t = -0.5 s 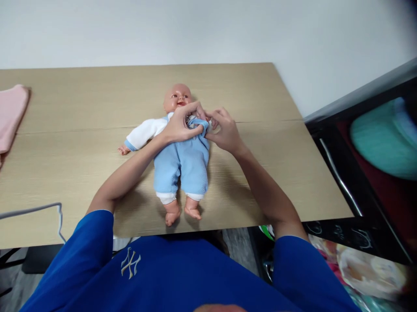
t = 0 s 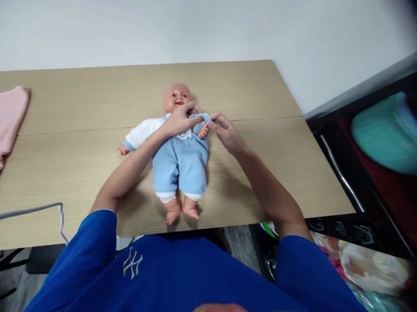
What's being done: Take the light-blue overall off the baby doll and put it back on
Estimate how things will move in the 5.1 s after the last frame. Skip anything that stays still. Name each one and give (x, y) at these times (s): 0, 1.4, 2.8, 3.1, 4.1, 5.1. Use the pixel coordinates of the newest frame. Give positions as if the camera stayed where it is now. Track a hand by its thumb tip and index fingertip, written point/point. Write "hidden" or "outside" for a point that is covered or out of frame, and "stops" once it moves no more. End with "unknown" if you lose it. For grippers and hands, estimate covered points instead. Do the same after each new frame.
left hand: (202, 118)/(199, 117) (188, 122)/(192, 116) unknown
right hand: (208, 122)/(207, 125) (199, 122)/(197, 119) (202, 137)/(206, 136) (183, 203)/(179, 181) (188, 217)/(206, 185) (175, 215)/(173, 191)

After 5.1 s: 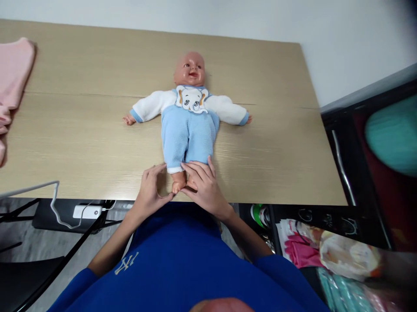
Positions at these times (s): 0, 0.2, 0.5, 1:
left hand: (174, 190)/(167, 165) (172, 189)/(168, 167) (171, 188)/(168, 168) (190, 162)/(185, 137)
right hand: (177, 186)/(179, 162) (177, 186)/(178, 168) (178, 187)/(179, 170) (227, 139)/(244, 115)

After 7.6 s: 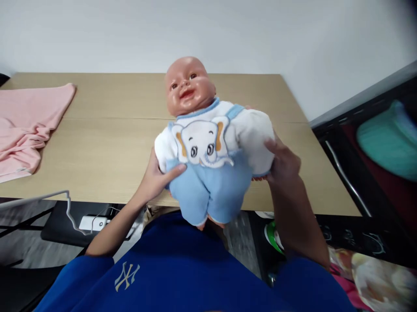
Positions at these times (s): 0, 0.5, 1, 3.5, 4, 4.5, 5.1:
baby doll in white clothes: (208, 152) (193, 275) (179, 236) hidden (175, 237) (177, 233) (175, 231)
light-blue overall with elephant bib: (208, 176) (195, 294) (205, 229) hidden hidden hidden (216, 225)
right hand: (257, 137)/(239, 119) outside/(200, 254) (186, 266)/(183, 268) unknown

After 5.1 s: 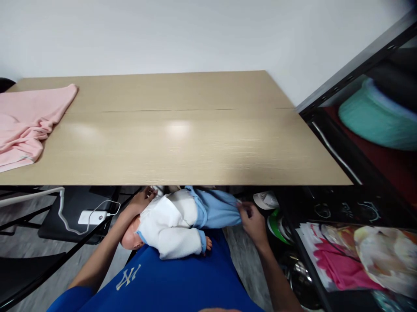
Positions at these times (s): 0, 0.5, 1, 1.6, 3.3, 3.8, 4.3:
baby doll in white clothes: (175, 218) (172, 218) (172, 218) (169, 221) (186, 186) (184, 156) (183, 145)
light-blue overall with elephant bib: (215, 209) (263, 215) (309, 205) (214, 191) hidden hidden hidden
right hand: (237, 203)/(238, 206) (300, 212)/(306, 222) (291, 200)/(297, 204) (186, 213)/(172, 198) (206, 205)/(204, 154) (204, 138)/(199, 129) (203, 119)/(196, 126)

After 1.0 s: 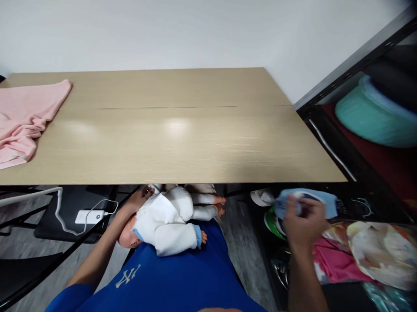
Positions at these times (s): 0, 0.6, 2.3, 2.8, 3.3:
baby doll in white clothes: (171, 217) (167, 219) (185, 184) (182, 154) (181, 143)
light-blue overall with elephant bib: (306, 202) (212, 189) hidden hidden hidden
right hand: (288, 197)/(294, 201) (184, 211)/(170, 196) (204, 204)/(202, 152) (202, 136)/(197, 127) (201, 116)/(195, 124)

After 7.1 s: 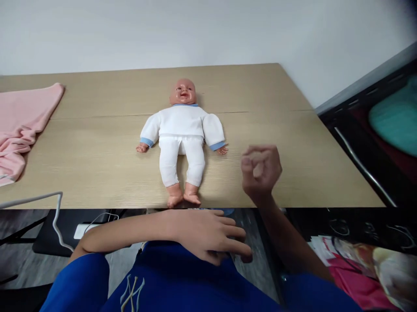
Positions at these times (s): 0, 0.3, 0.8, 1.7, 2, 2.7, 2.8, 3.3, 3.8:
light-blue overall with elephant bib: hidden (218, 212) (212, 210) (227, 248) (251, 293) (191, 151) (190, 141) (180, 117) (183, 103)
left hand: (230, 264)/(234, 263) (207, 239)/(206, 234) (202, 212)/(195, 205) (174, 272)/(179, 275) (197, 249)/(213, 204) (205, 130)/(191, 109) (196, 119)/(185, 99) (174, 77)/(166, 70) (192, 77)/(183, 76)
right hand: (243, 159)/(248, 169) (227, 219)/(230, 223) (230, 205)/(224, 204) (257, 232)/(250, 228) outside/(295, 264) unknown

